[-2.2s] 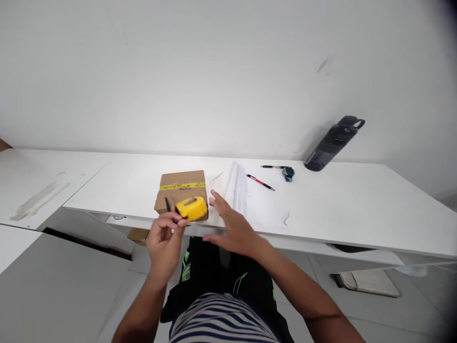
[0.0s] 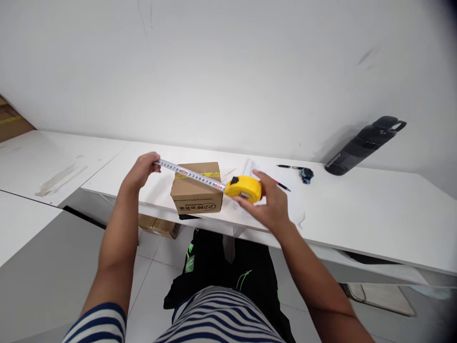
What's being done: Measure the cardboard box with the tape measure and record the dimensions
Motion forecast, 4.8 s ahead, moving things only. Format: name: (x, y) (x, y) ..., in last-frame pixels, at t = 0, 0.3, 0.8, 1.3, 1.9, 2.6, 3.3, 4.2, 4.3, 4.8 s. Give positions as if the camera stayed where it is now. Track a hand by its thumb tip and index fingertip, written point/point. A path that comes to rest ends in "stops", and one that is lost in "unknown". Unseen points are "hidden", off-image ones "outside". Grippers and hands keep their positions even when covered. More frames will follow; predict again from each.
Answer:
yellow tape measure: (244, 189) (207, 215) (213, 200) (224, 174) (245, 173) (245, 179) (251, 235) (257, 209) stops
red pen: (280, 185) (280, 185) (280, 185) (280, 185) (280, 185) (280, 185) (280, 185) (287, 179) (286, 181) (277, 181)
left hand: (162, 157)/(158, 164) (199, 156)/(193, 157) (196, 157)/(193, 167) (181, 176)/(179, 172) (166, 163)/(161, 175) (173, 176)/(164, 186) (266, 252)/(256, 232) (266, 218)/(259, 200) stops
right hand: (230, 198)/(244, 171) (191, 220)/(201, 198) (205, 206)/(213, 186) (220, 187)/(230, 162) (243, 185)/(248, 156) (247, 190)/(251, 165) (258, 240)/(257, 213) (270, 176)/(268, 182) (266, 178)/(271, 187) (261, 183)/(270, 191)

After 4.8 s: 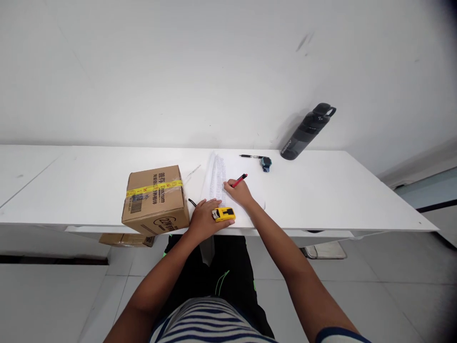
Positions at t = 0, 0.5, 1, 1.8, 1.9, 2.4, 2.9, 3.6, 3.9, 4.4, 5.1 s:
yellow tape measure: (224, 214) (224, 215) (224, 214) (224, 215) (223, 213) (226, 229) (189, 256) (194, 179) (189, 216) (157, 220) (183, 183)
small cardboard box with yellow tape: (155, 199) (155, 199) (155, 199) (155, 199) (155, 199) (155, 199) (155, 199) (155, 199) (155, 199) (155, 199) (141, 202)
red pen: (239, 181) (239, 184) (240, 181) (241, 180) (239, 180) (199, 207) stops
left hand: (233, 222)/(225, 203) (234, 223)/(225, 203) (234, 223)/(225, 203) (234, 223)/(224, 203) (234, 224)/(225, 204) (243, 246)/(227, 221) (160, 252)/(165, 245) (137, 190)/(127, 197) (122, 156)/(122, 161) (166, 174)/(164, 177) (136, 225)/(124, 193)
right hand: (226, 183)/(234, 190) (226, 184)/(235, 191) (227, 184)/(237, 191) (230, 183)/(238, 191) (230, 183)/(237, 192) (238, 189)/(247, 170) (188, 267)/(180, 244) (193, 189)/(195, 175) (176, 231)/(185, 196) (128, 241)/(142, 206) (183, 197)/(201, 163)

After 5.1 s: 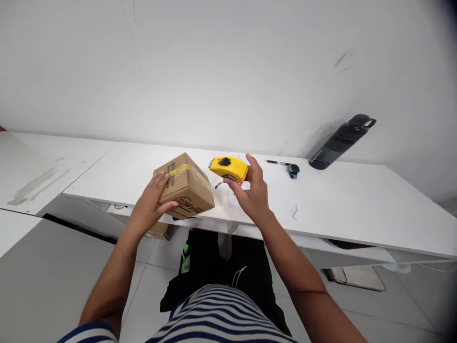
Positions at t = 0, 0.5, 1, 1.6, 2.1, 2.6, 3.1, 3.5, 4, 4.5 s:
yellow tape measure: (229, 169) (191, 169) (211, 173) (254, 184) (255, 186) (205, 173) (225, 165) (231, 222) (251, 216) (252, 216)
small cardboard box with yellow tape: (184, 186) (211, 197) (213, 195) (212, 193) (212, 193) (212, 196) (206, 185) stops
red pen: (242, 189) (242, 189) (242, 189) (242, 189) (242, 189) (242, 189) (242, 189) (242, 189) (239, 171) (283, 187)
left hand: (182, 202)/(173, 175) (184, 203)/(178, 179) (191, 184)/(190, 174) (191, 183)/(190, 173) (191, 184)/(190, 174) (189, 184)/(189, 174) (202, 188)/(183, 171) (240, 234)/(238, 215) (259, 230)/(254, 208) (260, 231)/(254, 209)
right hand: (227, 181)/(247, 153) (193, 175)/(188, 160) (213, 182)/(210, 163) (255, 194)/(253, 173) (256, 196)/(255, 174) (215, 182)/(215, 164) (225, 176)/(230, 159) (264, 248)/(245, 215) (254, 175)/(249, 172) (262, 182)/(263, 192)

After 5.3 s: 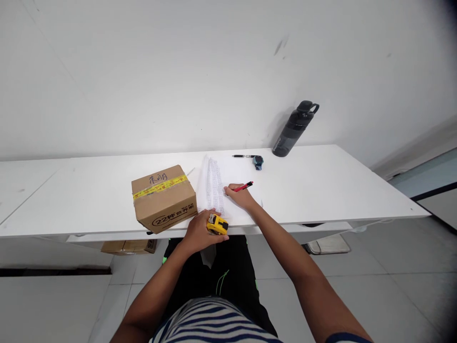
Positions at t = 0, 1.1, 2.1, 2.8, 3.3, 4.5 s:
yellow tape measure: (218, 225) (218, 225) (217, 225) (209, 242) (210, 177) (201, 242)
red pen: (241, 187) (243, 187) (233, 185) (213, 183) stops
left hand: (226, 239)/(220, 216) (226, 238)/(220, 215) (224, 240)/(217, 218) (196, 250)/(190, 237) (100, 213)/(101, 228) (144, 149)/(144, 161)
right hand: (225, 187)/(230, 195) (227, 187)/(232, 195) (237, 183)/(237, 172) (207, 257)/(213, 223) (219, 181)/(218, 162) (197, 266)/(202, 260)

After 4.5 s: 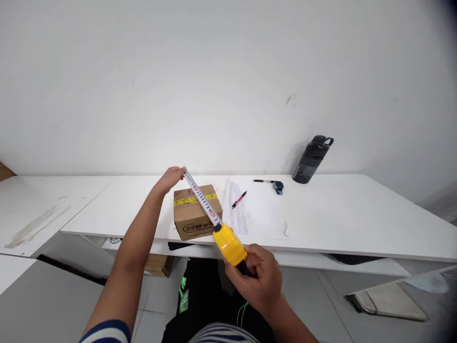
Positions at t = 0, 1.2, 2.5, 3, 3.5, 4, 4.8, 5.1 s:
yellow tape measure: (230, 244) (226, 218) (178, 203) (184, 202) (183, 204) (185, 202) (224, 191) (228, 207)
small cardboard box with yellow tape: (197, 212) (179, 212) (202, 225) (203, 222) (200, 217) stops
left hand: (186, 167)/(184, 176) (165, 187)/(176, 195) (178, 213)/(172, 202) (179, 216)/(176, 204) (173, 204)/(169, 198) (174, 206)/(170, 205) (176, 203)/(174, 201) (177, 201)/(175, 201)
right hand: (229, 258)/(234, 253) (225, 225)/(226, 220) (176, 213)/(176, 199) (181, 214)/(183, 201) (184, 215)/(185, 201) (185, 214)/(185, 201) (228, 199)/(226, 190) (236, 216)/(236, 209)

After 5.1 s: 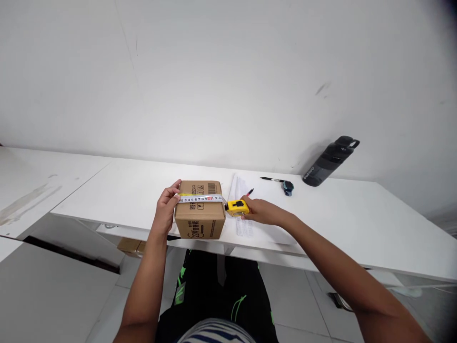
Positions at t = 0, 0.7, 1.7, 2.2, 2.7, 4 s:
yellow tape measure: (238, 207) (242, 195) (235, 190) (240, 193) stops
red pen: (249, 192) hidden hidden hidden hidden (290, 203)
right hand: (244, 216)/(245, 208) (248, 204)/(241, 193) (241, 195)/(232, 183) (249, 197)/(238, 183) (256, 203)/(249, 181) (273, 192)/(264, 203)

